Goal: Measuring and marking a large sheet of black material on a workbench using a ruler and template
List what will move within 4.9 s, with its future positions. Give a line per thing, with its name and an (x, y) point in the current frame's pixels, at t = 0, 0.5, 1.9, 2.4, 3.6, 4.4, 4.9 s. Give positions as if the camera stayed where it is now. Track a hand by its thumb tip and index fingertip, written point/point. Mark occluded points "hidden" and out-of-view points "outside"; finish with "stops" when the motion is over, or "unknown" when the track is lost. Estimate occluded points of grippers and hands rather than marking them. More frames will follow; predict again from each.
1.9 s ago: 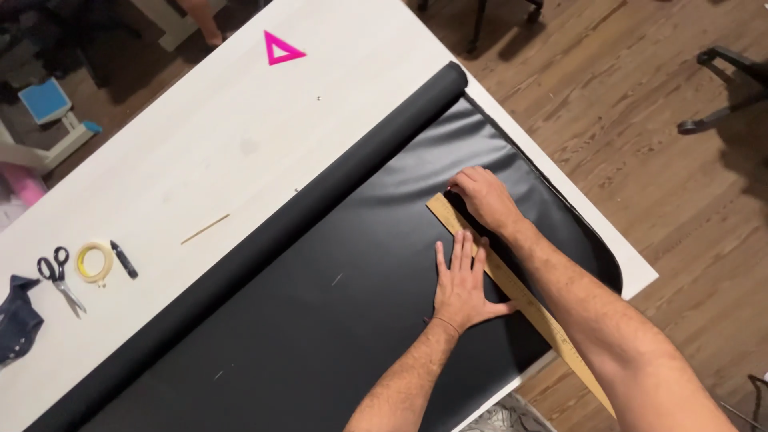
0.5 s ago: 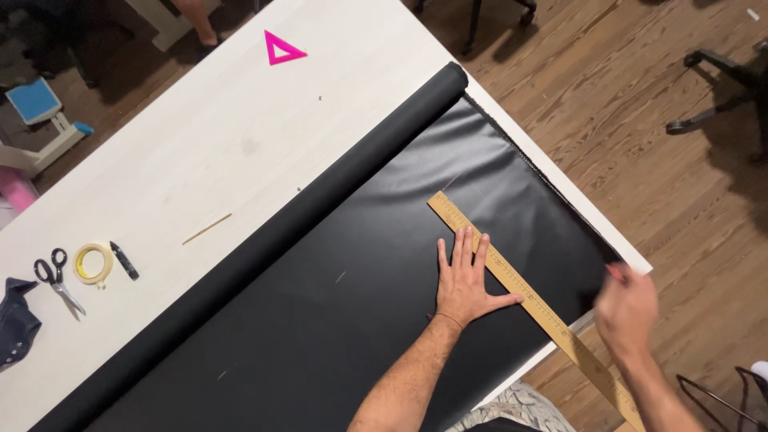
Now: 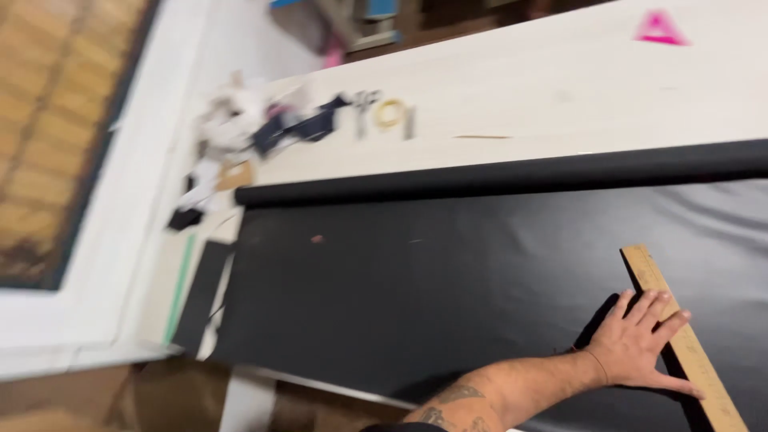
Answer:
long wooden ruler: (690, 354) (382, 347) (311, 232) (313, 228) (319, 226) (276, 218) (260, 216)
small red marking chalk: hidden hidden (354, 256) hidden hidden (245, 220) (229, 226)
left hand: (691, 396)/(681, 309) (331, 324)/(308, 295) (251, 239)/(220, 227) (254, 238)/(222, 227) (256, 235)/(223, 224) (248, 231)/(224, 226) (245, 231)/(219, 224)

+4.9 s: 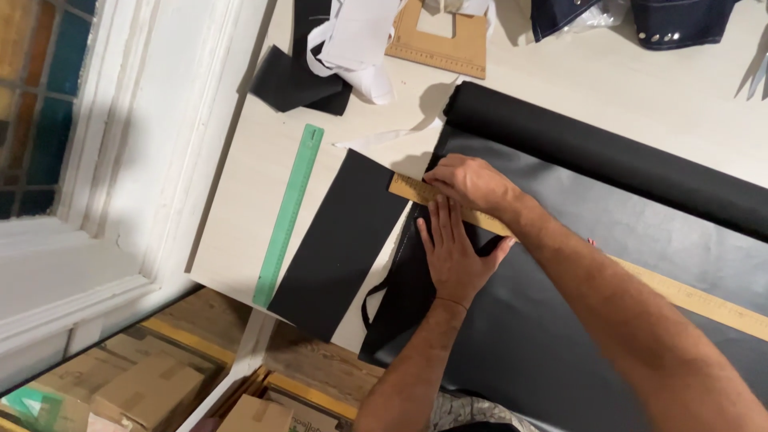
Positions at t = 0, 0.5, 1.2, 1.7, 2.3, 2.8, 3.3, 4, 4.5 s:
long wooden ruler: (624, 271) (574, 257) (642, 288) (673, 306) (731, 322) outside (764, 328) (745, 324) outside
small red marking chalk: (426, 180) (487, 203) (636, 287) (755, 355) outside outside outside outside outside
left hand: (513, 237)/(454, 199) (519, 241)/(454, 200) (514, 246)/(455, 207) (521, 280)/(481, 241) (591, 283)/(547, 246) (620, 288)/(578, 253) (625, 288)/(584, 254) (612, 283)/(576, 250) (598, 282)/(579, 253)
right hand: (433, 184)/(433, 180) (492, 217)/(495, 211) (701, 299)/(684, 286) (764, 365)/(765, 352) outside outside outside outside outside

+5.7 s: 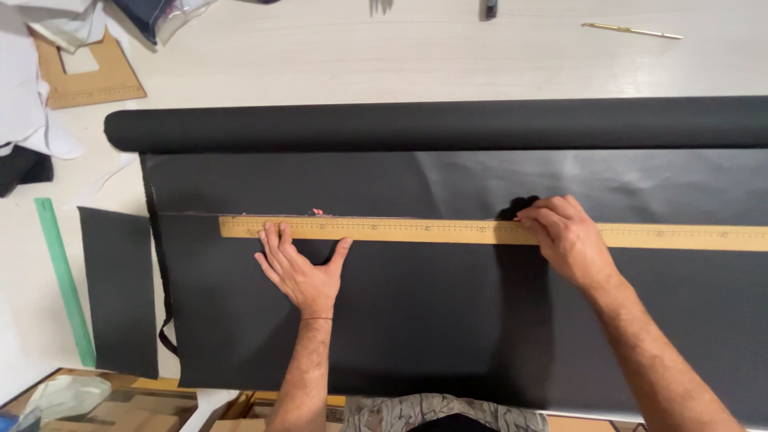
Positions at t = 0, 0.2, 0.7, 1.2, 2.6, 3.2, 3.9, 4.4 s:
long wooden ruler: (498, 233) (484, 234) (496, 231) (508, 247) (753, 251) (709, 245) (699, 243) (740, 258)
small red marking chalk: (517, 218) (513, 220) hidden hidden outside hidden hidden hidden
left hand: (354, 239)/(284, 226) (351, 240)/(282, 227) (346, 237)/(278, 225) (360, 263)/(304, 240) (555, 303)/(538, 249) (560, 304)/(546, 247) (539, 300)/(516, 249) (541, 295)/(539, 253)
right hand: (525, 220)/(523, 216) (519, 217)/(519, 215) (367, 226)/(360, 216) (525, 271)/(527, 270) outside (718, 239)/(713, 232) (478, 241)/(490, 226) (522, 287)/(510, 275)

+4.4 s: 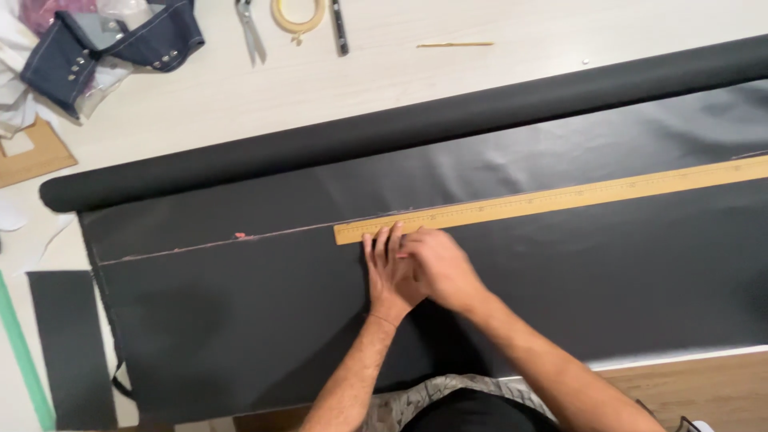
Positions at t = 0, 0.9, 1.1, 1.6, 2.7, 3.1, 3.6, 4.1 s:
long wooden ruler: (570, 197) (581, 193) (561, 201) (566, 199) (580, 195) (605, 185) (604, 192) (618, 196)
small red marking chalk: hidden outside outside outside hidden hidden hidden (715, 204)
left hand: (439, 265)/(426, 228) (466, 275)/(443, 227) (462, 276)/(441, 225) (466, 271)/(443, 227) (472, 265)/(446, 225) (475, 259)/(454, 220) (466, 259)/(451, 229) (447, 286)/(424, 249)
right hand: (412, 257)/(400, 249) outside outside outside (744, 165)/(733, 151) (549, 203)/(540, 187) (510, 219)/(498, 211) (720, 209)/(714, 204)

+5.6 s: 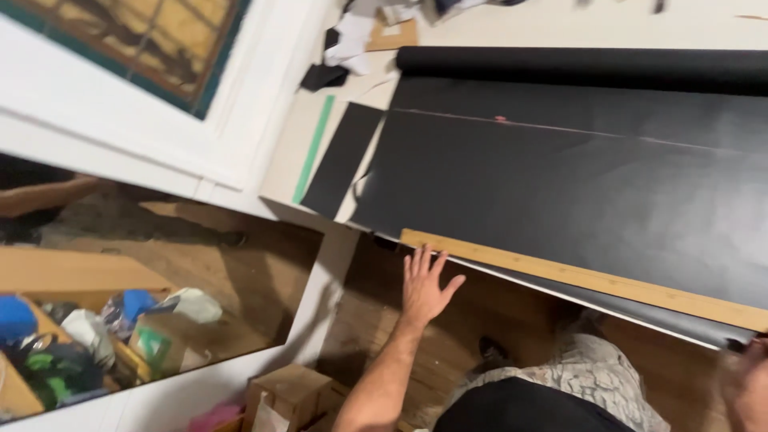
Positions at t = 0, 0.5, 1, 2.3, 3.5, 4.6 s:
long wooden ruler: (594, 281) (541, 260) (502, 230) (414, 213) (425, 205) (427, 245)
left hand: (462, 278)/(446, 252) (431, 247)/(419, 221) (370, 199)/(359, 194) (313, 161)/(312, 163) (311, 160)/(312, 163) (332, 134)/(332, 133)

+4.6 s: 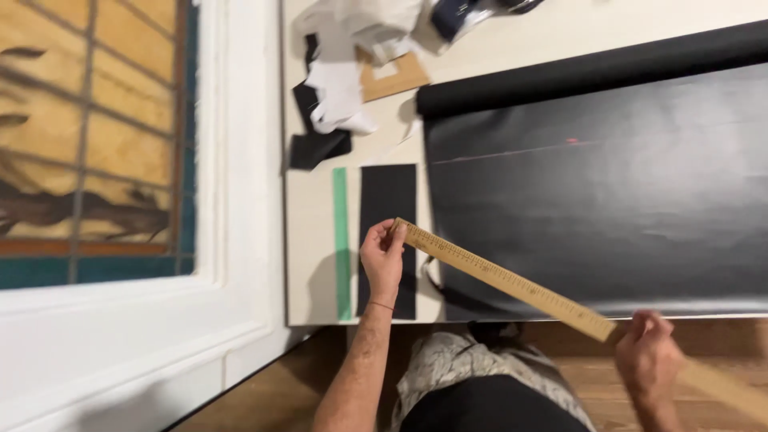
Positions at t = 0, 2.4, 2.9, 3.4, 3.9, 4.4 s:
long wooden ruler: (588, 322) (556, 238) (536, 236) (545, 238) (603, 234) (611, 232)
left hand: (401, 227)/(394, 223) (479, 293)/(454, 250) (518, 282)/(471, 245) (513, 277)/(478, 248) (515, 277)/(490, 248) (544, 283)/(498, 243)
right hand: (636, 320)/(651, 314) (631, 234)/(632, 223) unknown

